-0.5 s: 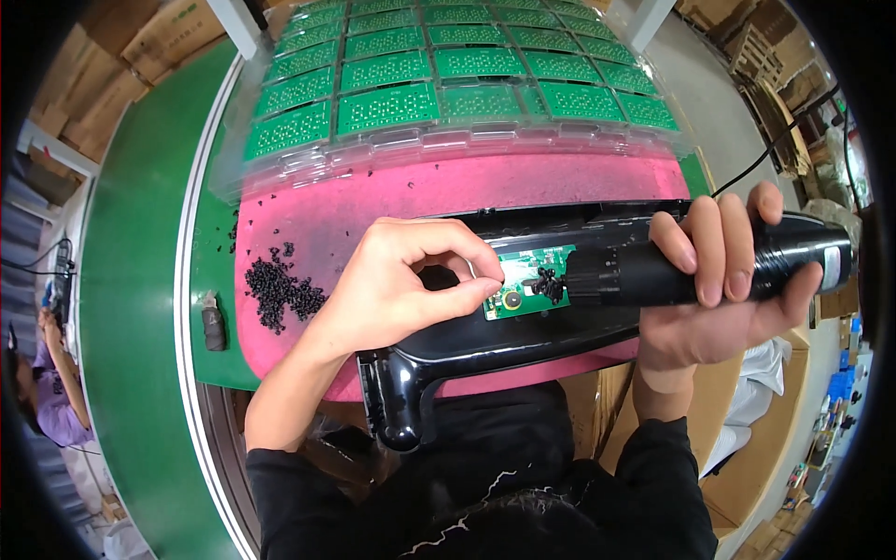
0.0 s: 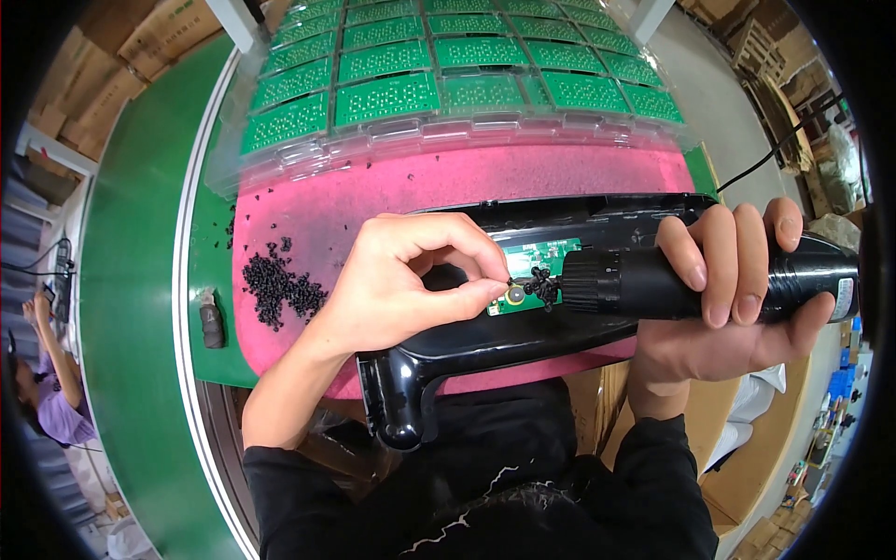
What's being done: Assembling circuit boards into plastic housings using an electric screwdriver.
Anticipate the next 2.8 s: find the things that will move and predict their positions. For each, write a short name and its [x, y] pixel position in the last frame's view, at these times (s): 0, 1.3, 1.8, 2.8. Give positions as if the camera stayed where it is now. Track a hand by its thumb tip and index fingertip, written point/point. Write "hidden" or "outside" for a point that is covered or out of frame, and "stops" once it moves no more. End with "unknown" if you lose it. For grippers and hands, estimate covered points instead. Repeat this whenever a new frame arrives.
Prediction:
black electric screwdriver: [700, 283] [683, 302] [696, 290] [675, 289]
left hand: [494, 290]/[499, 279] [509, 324]/[515, 294] [495, 272]/[496, 265] [503, 312]/[502, 288]
right hand: [830, 306]/[791, 238] [802, 361]/[774, 275] [816, 325]/[781, 250] [782, 345]/[730, 254]

